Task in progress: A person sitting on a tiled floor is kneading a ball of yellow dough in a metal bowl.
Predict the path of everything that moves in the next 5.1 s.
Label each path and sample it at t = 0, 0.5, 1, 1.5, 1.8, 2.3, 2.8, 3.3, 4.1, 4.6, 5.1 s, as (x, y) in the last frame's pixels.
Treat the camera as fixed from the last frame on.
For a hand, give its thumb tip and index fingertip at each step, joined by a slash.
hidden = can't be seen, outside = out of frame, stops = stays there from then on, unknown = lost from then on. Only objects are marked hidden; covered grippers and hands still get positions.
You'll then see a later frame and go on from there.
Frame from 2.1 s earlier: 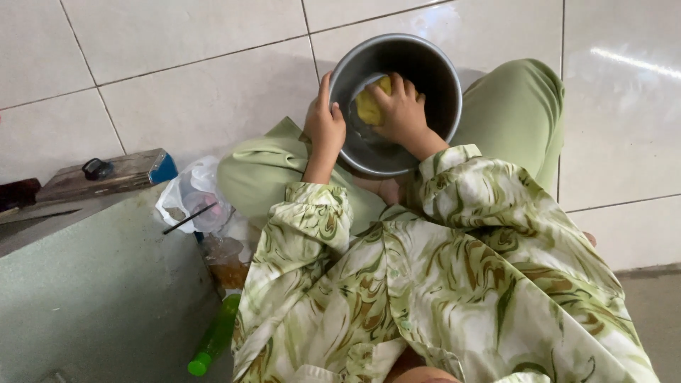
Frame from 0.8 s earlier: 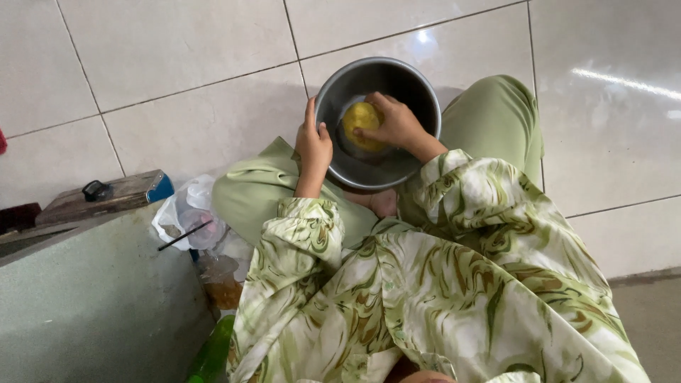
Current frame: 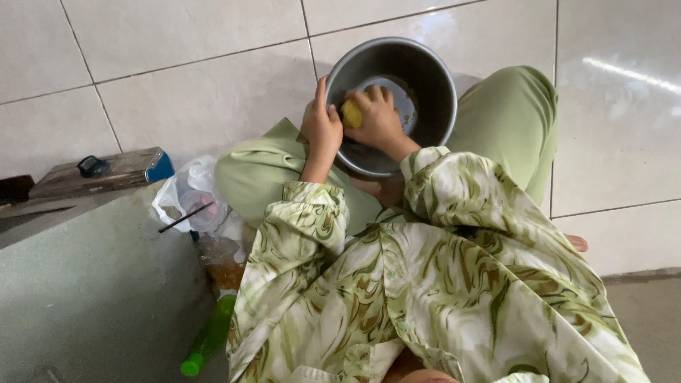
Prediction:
yellow dough ball: (358, 113) (378, 111) (370, 103) (382, 117) (376, 118) (367, 118) (388, 117) (379, 103) (382, 115) (388, 94) (367, 114)
right hand: (348, 131)/(351, 94) (377, 133)/(369, 93) (367, 120)/(363, 93) (391, 134)/(383, 116) (364, 132)/(376, 89) (371, 124)/(369, 93) (389, 131)/(400, 81) (372, 104)/(373, 75) (372, 131)/(380, 91) (383, 118)/(383, 88) (367, 136)/(367, 89)

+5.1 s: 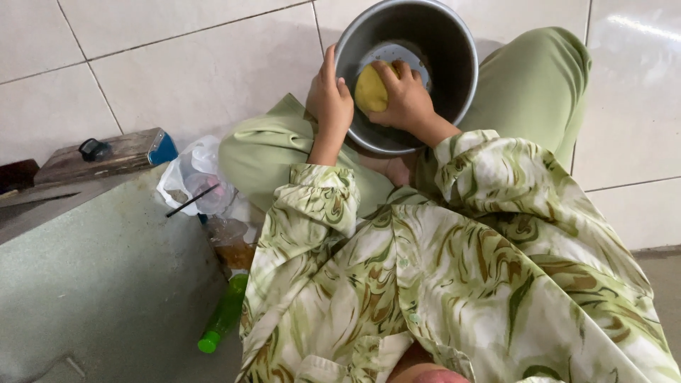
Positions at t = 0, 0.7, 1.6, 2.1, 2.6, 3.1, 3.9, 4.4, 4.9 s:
yellow dough ball: (376, 89) (386, 106) (391, 90) (383, 101) (393, 89) (382, 82) (377, 88) (386, 90) (378, 78)
round metal bowl: (405, 77) (406, 78) (406, 75) (409, 77) (403, 76) (402, 80) (401, 84) (390, 82) (391, 81)
left hand: (338, 86)/(334, 47) (339, 84)/(335, 46) (338, 86)/(332, 46) (341, 87)/(337, 47) (337, 88)/(330, 47) (336, 91)/(329, 51) (338, 90)/(327, 55) (327, 97)/(316, 58) (334, 86)/(319, 52)
right hand: (376, 114)/(375, 62) (385, 119)/(389, 64) (402, 100)/(392, 64) (376, 114)/(378, 66) (397, 109)/(387, 60) (384, 103)/(375, 60) (378, 115)/(372, 70) (391, 113)/(385, 74) (378, 101)/(381, 58)

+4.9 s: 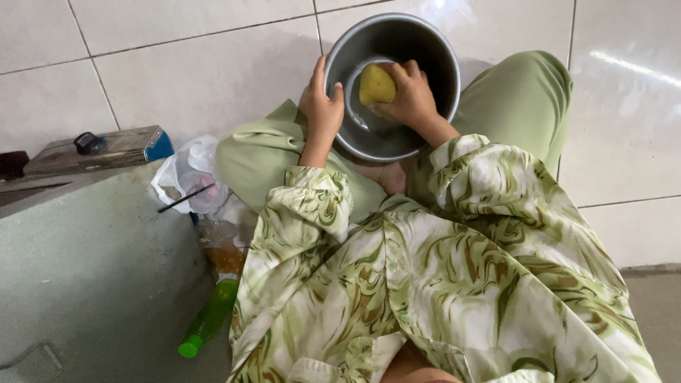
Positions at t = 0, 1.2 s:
yellow dough ball: (379, 85) (391, 117)
left hand: (336, 90)/(325, 56) (413, 115)/(403, 92)
right hand: (377, 107)/(382, 66) (439, 55)/(440, 35)

